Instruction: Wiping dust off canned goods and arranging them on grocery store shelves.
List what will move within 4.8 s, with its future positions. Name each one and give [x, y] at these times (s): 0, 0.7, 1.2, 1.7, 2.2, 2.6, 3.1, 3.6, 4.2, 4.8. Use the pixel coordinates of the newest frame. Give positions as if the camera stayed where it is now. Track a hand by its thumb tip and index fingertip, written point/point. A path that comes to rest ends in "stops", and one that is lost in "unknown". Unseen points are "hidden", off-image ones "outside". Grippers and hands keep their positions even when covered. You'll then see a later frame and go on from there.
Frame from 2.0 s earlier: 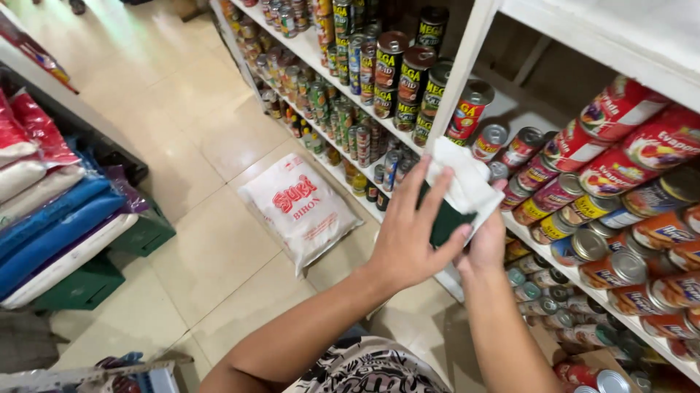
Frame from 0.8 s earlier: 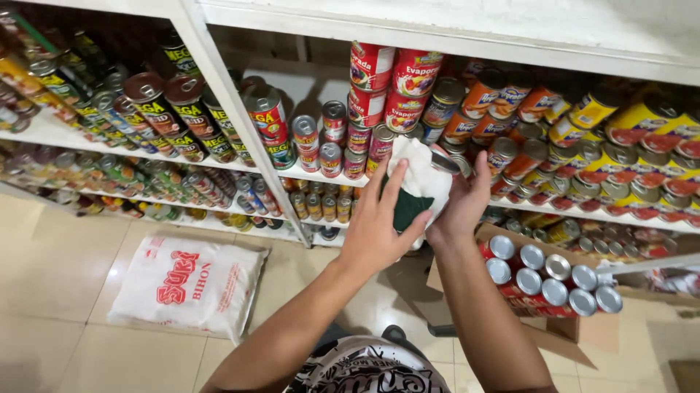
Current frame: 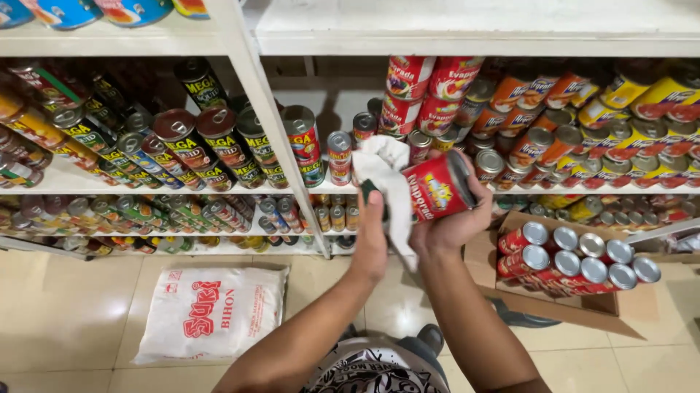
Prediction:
white cloth with dark green scouring pad: [384, 188] [430, 230] [474, 248] [484, 247] [448, 266] [439, 226] [420, 228] [384, 244] [373, 222] [429, 234]
red Evaporada milk can: [440, 187] [478, 209] [518, 207] [530, 238] [505, 249] [473, 224] [448, 225] [410, 241] [401, 235] [435, 254]
left hand: [387, 191]/[376, 168] [436, 196]/[426, 194] [479, 221]/[468, 217] [474, 221]/[472, 217] [456, 218]/[469, 228] [451, 217]/[431, 200] [447, 235]/[437, 209] [404, 243]/[399, 226] [396, 229]/[388, 213] [437, 242]/[440, 207]
right hand: [477, 179]/[465, 151] [514, 203]/[489, 169] [555, 197]/[520, 167] [575, 224]/[537, 198] [545, 227]/[508, 206] [503, 196]/[476, 181] [513, 171]/[491, 160] [524, 182]/[510, 177] [435, 219]/[410, 201] [477, 230]/[450, 208]

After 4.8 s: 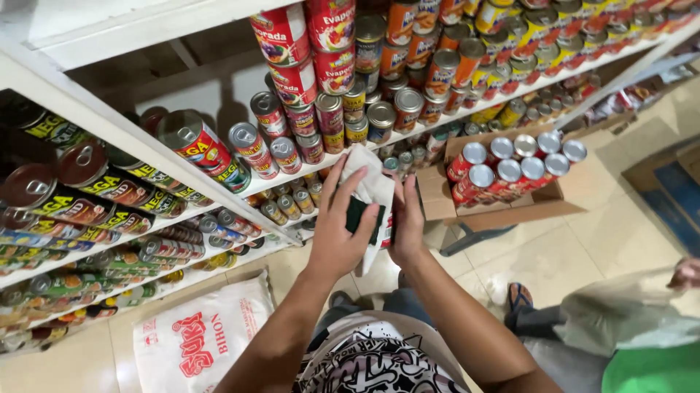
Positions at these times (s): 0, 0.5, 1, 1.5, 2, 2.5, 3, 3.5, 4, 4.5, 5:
white cloth with dark green scouring pad: [366, 202] [395, 182] [393, 176] [363, 192] [340, 230] [355, 228] [361, 204] [353, 187] [332, 203] [303, 229] [336, 272]
red Evaporada milk can: [384, 216] [414, 171] [419, 168] [391, 184] [371, 219] [381, 213] [392, 209] [382, 197] [357, 199] [333, 238] [323, 244]
left hand: [377, 206]/[367, 170] [422, 198]/[390, 152] [413, 168]/[367, 142] [388, 193]/[343, 154] [359, 235]/[323, 178] [375, 242]/[332, 189] [377, 197]/[348, 178] [364, 171]/[332, 149] [351, 200]/[299, 171] [328, 228]/[289, 202] [307, 240]/[307, 228]
right hand: [414, 178]/[382, 165] [430, 151]/[397, 139] [445, 146]/[410, 127] [410, 165]/[387, 144] [386, 204]/[364, 181] [403, 212]/[383, 194] [426, 181]/[393, 165] [404, 159]/[373, 157] [365, 173]/[350, 167] [339, 202]/[330, 206] [443, 101]/[446, 83]

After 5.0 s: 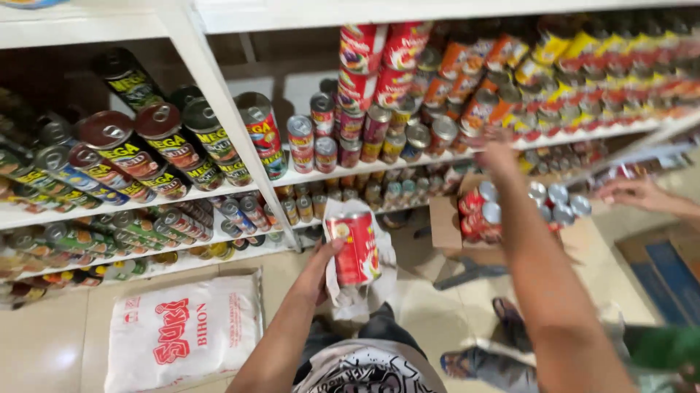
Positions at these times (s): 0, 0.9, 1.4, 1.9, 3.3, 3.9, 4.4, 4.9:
white cloth with dark green scouring pad: [361, 278] [396, 261] [396, 253] [364, 215] [384, 193] [467, 167] [498, 174] [486, 157]
red Evaporada milk can: [354, 249] [388, 230] [395, 222] [380, 226] [400, 174] [469, 170] [504, 170] [507, 160]
left hand: [344, 240]/[339, 232] [377, 223]/[365, 220] [386, 210]/[370, 206] [387, 233]/[361, 188] [393, 191]/[360, 165] [486, 174]/[452, 133] [517, 172]/[490, 147] [518, 163]/[487, 131]
right hand: [482, 144]/[487, 130] [536, 122]/[543, 108] [418, 186]/[407, 185] [391, 206]/[369, 212] [401, 175]/[403, 151] [483, 135]/[458, 138] [522, 136]/[494, 140] [555, 139]/[505, 145]

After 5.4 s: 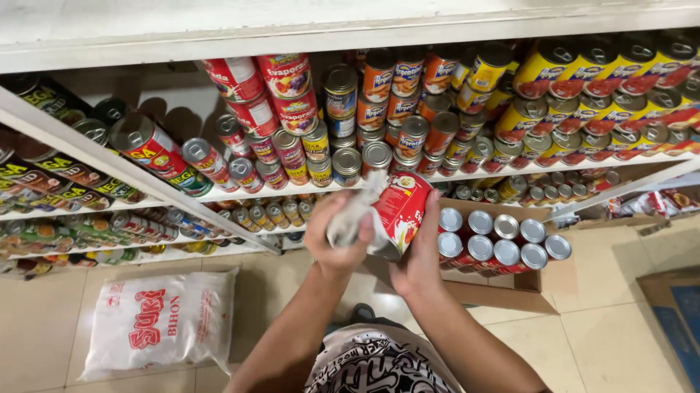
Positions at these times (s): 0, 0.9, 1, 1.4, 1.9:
white cloth with dark green scouring pad: [354, 216] [331, 232] [309, 246] [196, 282] [126, 308]
red Evaporada milk can: [399, 214] [361, 263] [347, 275] [272, 276] [201, 298]
left hand: [377, 223]/[343, 202] [323, 248]/[334, 191] [316, 261]/[325, 212] [198, 308]/[216, 263] [128, 350]/[137, 282]
right hand: [442, 183]/[395, 185] [381, 234]/[368, 215] [365, 242]/[354, 224] [289, 266]/[276, 238] [201, 312]/[197, 251]

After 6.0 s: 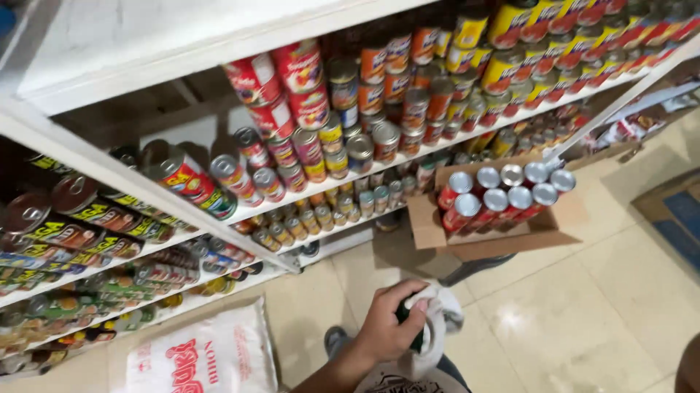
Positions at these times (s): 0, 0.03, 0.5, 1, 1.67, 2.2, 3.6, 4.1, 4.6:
white cloth with dark green scouring pad: [431, 324] [439, 319] [508, 278] [504, 288] [490, 287] [425, 278] [263, 228] [248, 225] [272, 228]
red Evaporada milk can: [462, 212] [462, 212] [462, 212] [462, 212] [462, 210] [475, 236] [308, 209] [302, 229] [325, 228]
left hand: [422, 308]/[433, 291] [429, 305]/[444, 290] [499, 262]/[521, 254] [497, 277]/[507, 268] [480, 281]/[487, 271] [392, 265]/[404, 260] [267, 235]/[242, 203] [232, 216]/[232, 187] [272, 230]/[259, 184]
right hand: [644, 288]/[652, 268] [661, 290]/[670, 270] unknown

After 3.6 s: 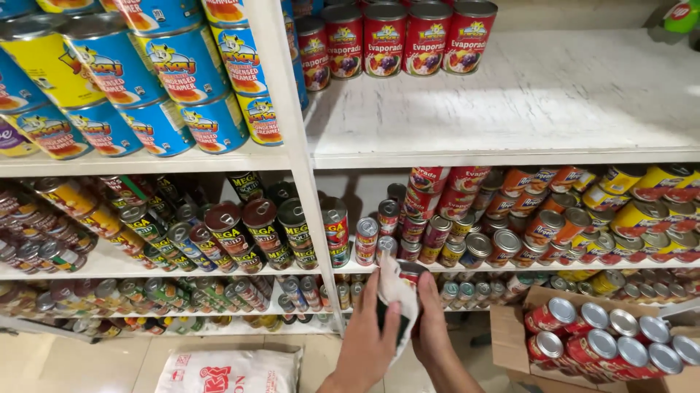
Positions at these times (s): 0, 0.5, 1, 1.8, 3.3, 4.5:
white cloth with dark green scouring pad: [394, 300] [384, 293] [412, 305] [499, 305] [553, 313] [428, 323]
red Evaporada milk can: [411, 289] [406, 307] [430, 314] [494, 300] [532, 300] [457, 283]
left hand: [398, 308]/[379, 272] [379, 283]/[376, 256] [415, 308]/[407, 263] [507, 302]/[484, 258] [583, 330]/[529, 274] [461, 335]/[432, 279]
right hand: [427, 280]/[408, 275] [428, 282]/[397, 271] [453, 299]/[427, 281] [530, 292]/[497, 272] [578, 301]/[549, 276] [498, 288]/[481, 260]

